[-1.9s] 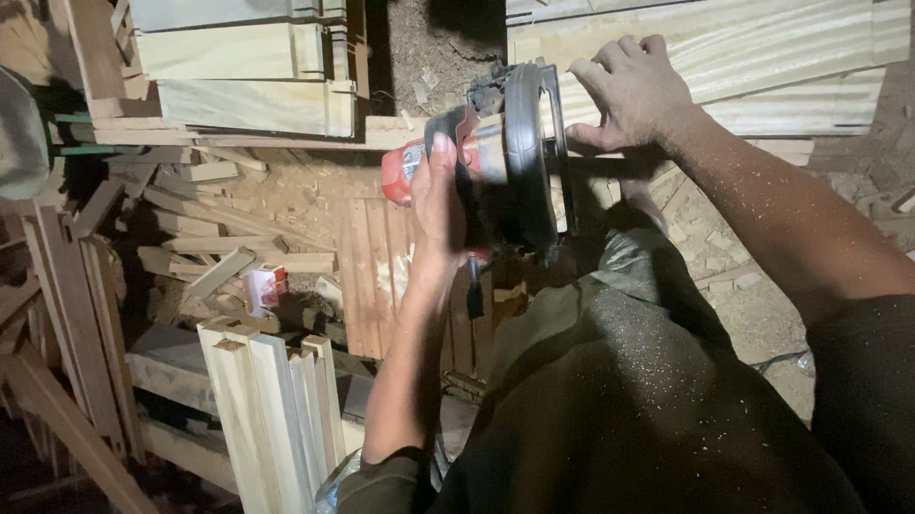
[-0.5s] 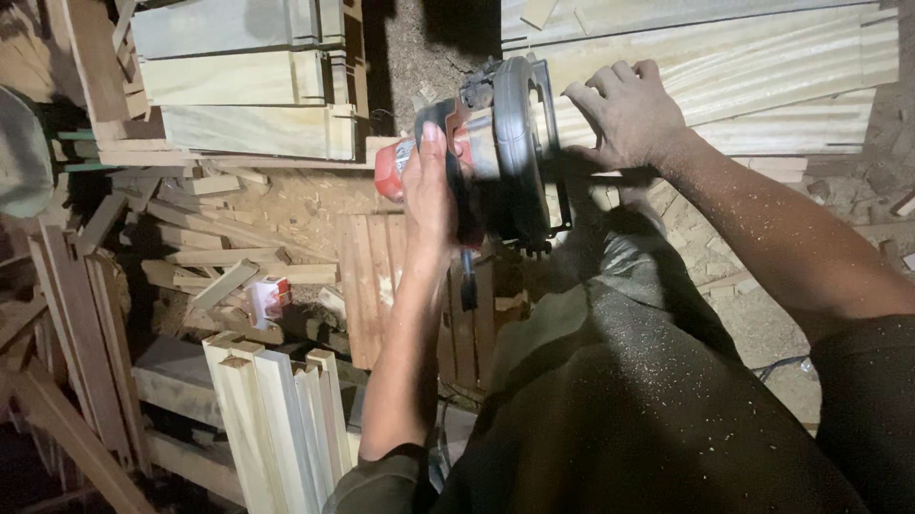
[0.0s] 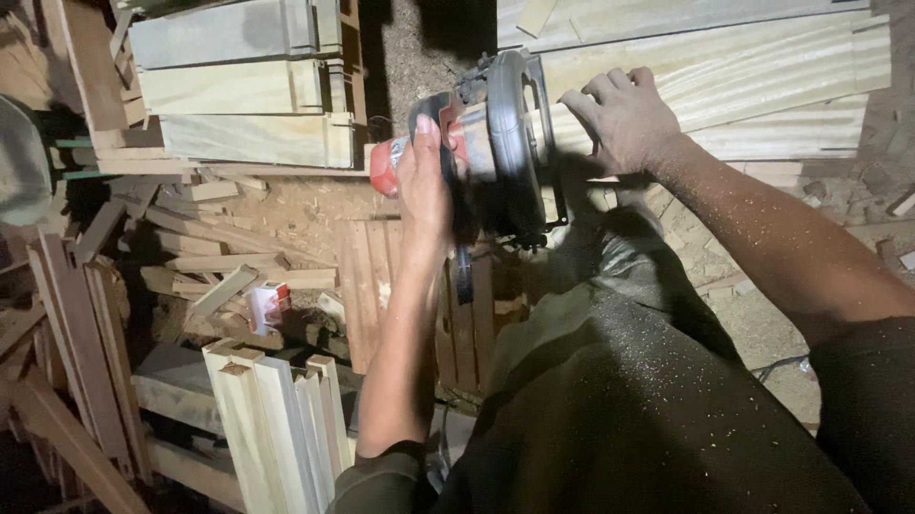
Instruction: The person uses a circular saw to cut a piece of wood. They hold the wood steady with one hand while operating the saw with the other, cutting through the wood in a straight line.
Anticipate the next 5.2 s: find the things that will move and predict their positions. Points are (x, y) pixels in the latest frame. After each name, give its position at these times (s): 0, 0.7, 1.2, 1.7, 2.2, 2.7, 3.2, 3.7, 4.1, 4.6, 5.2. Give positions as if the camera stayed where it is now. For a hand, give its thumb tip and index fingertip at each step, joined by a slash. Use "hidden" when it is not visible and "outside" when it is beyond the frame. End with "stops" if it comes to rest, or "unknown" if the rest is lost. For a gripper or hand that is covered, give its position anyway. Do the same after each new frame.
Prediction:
red and black circular saw: (478, 151) (456, 155) (459, 234) (472, 279) (466, 272) (490, 276) (489, 257) (483, 275) (485, 290) (512, 253) (528, 213)
pale wooden plank with wavy grain: (698, 79) (688, 102) (723, 94) (715, 51) (341, 10) (319, 44) stops
pale wooden plank with slotted ends: hidden hidden hidden hidden hidden hidden outside (744, 45) (698, 108) (703, 106) (716, 102)
left hand: (420, 120)/(452, 149) (388, 120)/(425, 144) (395, 230)/(428, 205) (424, 285)/(417, 271) (442, 307)/(413, 295) (463, 303)/(444, 298) (433, 272)/(443, 260) (439, 285)/(436, 268) (451, 288)/(454, 267) (518, 282)/(474, 233) (489, 206)/(520, 201)
right hand: (577, 164)/(570, 100) (573, 160)/(573, 105) (587, 182)/(564, 139) (779, 85)/(797, 19) (379, 9)/outside unknown

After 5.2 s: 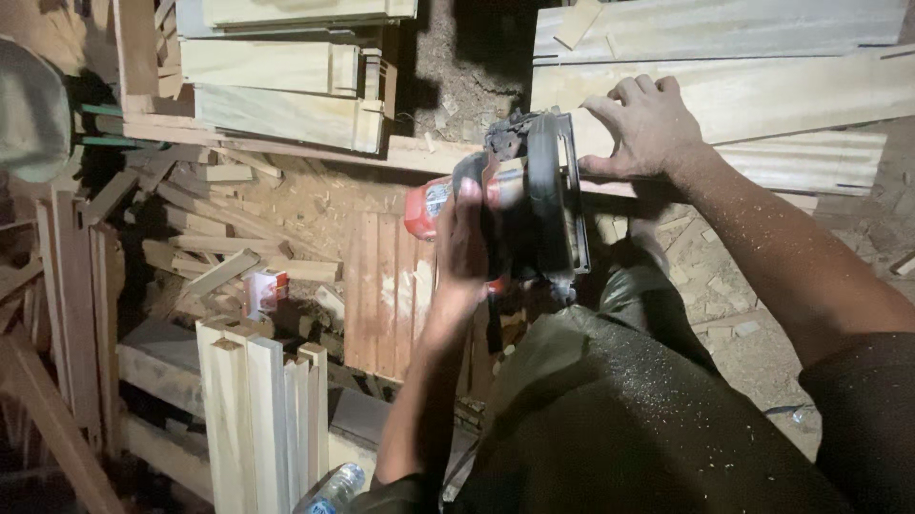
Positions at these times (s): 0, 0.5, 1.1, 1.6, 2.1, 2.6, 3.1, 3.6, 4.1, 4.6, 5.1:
red and black circular saw: (508, 200) (509, 193) (504, 190) (506, 187) (506, 179) (505, 174) (506, 166) (505, 162) (503, 157) (503, 143) (483, 163)
pale wooden plank with slotted ends: (729, 104) (733, 102) (730, 102) (733, 105) (734, 104) (731, 108) (730, 111) (728, 116) (724, 121) stops
left hand: (462, 184)/(501, 186) (462, 174)/(491, 159) (459, 168)/(490, 182) (459, 165)/(493, 156) (461, 155)/(490, 138) (459, 144)/(489, 130) (458, 137)/(485, 160) (456, 133)/(480, 158) (455, 124)/(483, 126) (449, 100)/(481, 132) (424, 130)/(460, 153)
right hand: (582, 172)/(592, 105) (582, 168)/(594, 103) (580, 169)/(592, 104) (584, 168)/(594, 105) (582, 168)/(596, 107) (583, 172)/(594, 109) (584, 172)/(595, 112) (589, 176)/(593, 114) (597, 187)/(589, 119) stops

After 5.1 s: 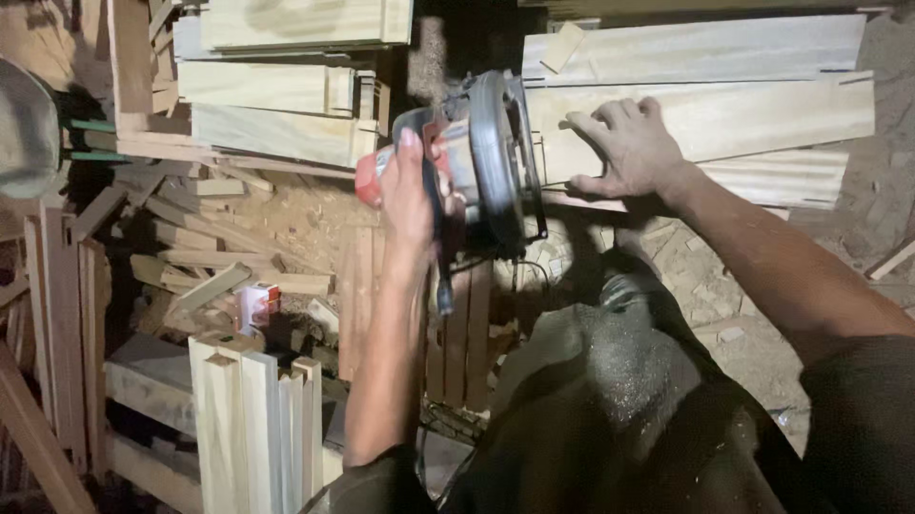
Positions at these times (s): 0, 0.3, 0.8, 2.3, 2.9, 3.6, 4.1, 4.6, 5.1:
red and black circular saw: (462, 166) (445, 201) (448, 222) (482, 203) (484, 197) (484, 191) (481, 188) (481, 181) (482, 174)
left hand: (404, 135)/(441, 157) (383, 184)/(425, 182) (391, 211)/(421, 189) (439, 186)/(484, 179) (438, 176)/(480, 181) (439, 171)/(476, 161) (436, 168)/(474, 154) (435, 154)/(480, 154) (436, 149)/(475, 159)
right hand: (580, 191)/(577, 125) (642, 156)/(659, 97) (648, 159)/(649, 112) (564, 173)/(573, 114) (567, 173)/(572, 112) (567, 175)/(574, 115) stops

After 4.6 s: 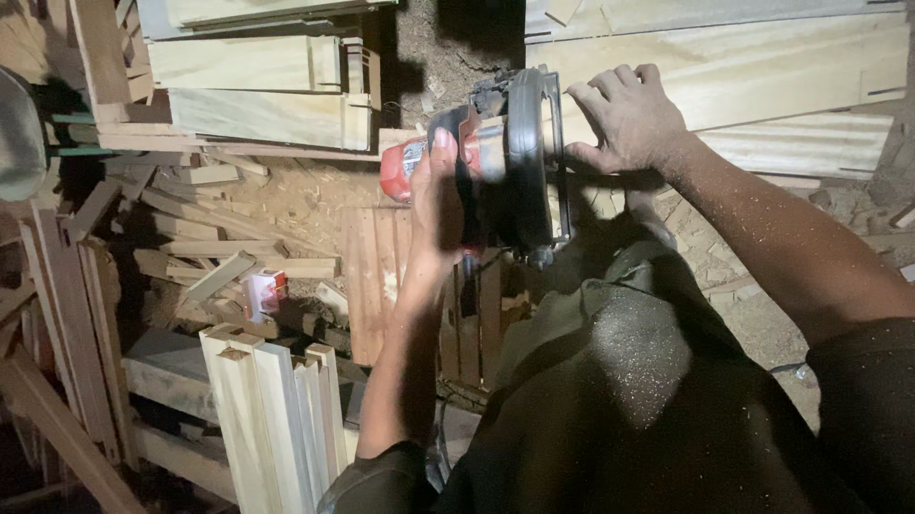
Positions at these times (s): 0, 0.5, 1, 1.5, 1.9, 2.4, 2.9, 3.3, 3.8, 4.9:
red and black circular saw: (485, 161) (485, 153) (485, 147) (487, 137) (481, 115) (458, 173) (436, 215) (448, 221) (459, 225) (486, 189)
pale wooden plank with slotted ends: (715, 87) (715, 89) (714, 97) (712, 102) (706, 107) (705, 111) (724, 100) (740, 91) (707, 85) (698, 84)
left hand: (434, 133)/(481, 131) (434, 127)/(476, 136) (434, 114)/(474, 126) (436, 96)/(471, 122) (426, 62)/(461, 101) (392, 149)/(438, 163) (369, 210)/(402, 194) (381, 213)/(413, 195) (398, 212)/(443, 225) (431, 175)/(474, 183)
right hand: (571, 153)/(576, 86) (574, 157)/(579, 88) (584, 167)/(578, 94) (593, 172)/(577, 100) (592, 172)/(576, 106) (584, 172)/(582, 102) (739, 50)/(774, 0) (789, 65)/(782, 72) (575, 151)/(587, 91) (564, 146)/(569, 80)

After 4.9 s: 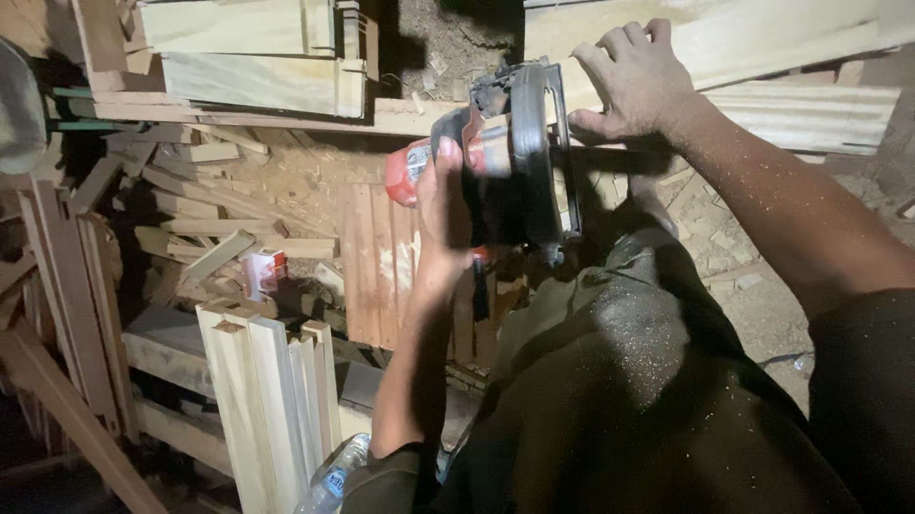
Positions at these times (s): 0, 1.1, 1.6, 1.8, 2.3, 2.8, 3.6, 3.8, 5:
red and black circular saw: (495, 160) (492, 143) (491, 135) (491, 131) (490, 123) (490, 113) (474, 131) (473, 138) (498, 137)
pale wooden plank with slotted ends: (718, 54) (721, 57) (720, 60) (722, 59) (723, 66) (723, 78) (760, 19) (757, 21) (723, 39)
left hand: (438, 144)/(483, 154) (435, 128)/(473, 109) (433, 114)/(468, 124) (430, 111)/(468, 128) (429, 99)/(477, 99) (433, 71)/(470, 98) (401, 115)/(445, 128) (406, 124)/(447, 128) (452, 134)/(478, 109)
right hand: (575, 121)/(582, 50) (577, 126)/(586, 56) (581, 129)/(587, 62) (585, 131)/(586, 63) (590, 154)/(587, 68) (597, 172)/(588, 79) (692, 36)/outside (718, 32)/outside (597, 98)/(611, 25)

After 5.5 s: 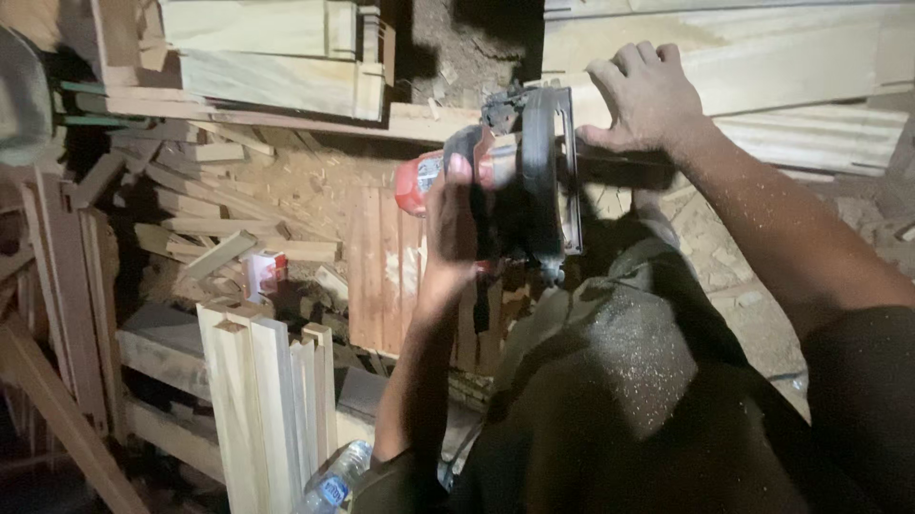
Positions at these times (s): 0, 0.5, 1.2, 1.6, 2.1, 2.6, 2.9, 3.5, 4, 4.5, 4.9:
red and black circular saw: (500, 176) (497, 172) (496, 170) (496, 168) (495, 162) (492, 157) (488, 153) (486, 156) (490, 167) stops
pale wooden plank with slotted ends: (729, 77) (726, 81) (726, 81) (726, 81) (725, 82) (726, 84) (722, 90) (724, 96) (713, 111) (727, 105) (715, 109)
left hand: (455, 182)/(474, 162) (450, 154)/(493, 134) (448, 150)/(489, 148) (447, 145)/(483, 154) (446, 138)/(477, 166) (444, 131)/(478, 157) (443, 124)/(476, 146) (444, 122)/(472, 160) (441, 130)/(474, 148) (443, 122)/(477, 150) (443, 118)/(472, 153)
right hand: (581, 140)/(597, 70) (580, 142)/(598, 78) (582, 143)/(598, 78) (581, 143)/(596, 77) (579, 145)/(595, 81) (580, 146)/(593, 83) (578, 151)/(589, 84) stops

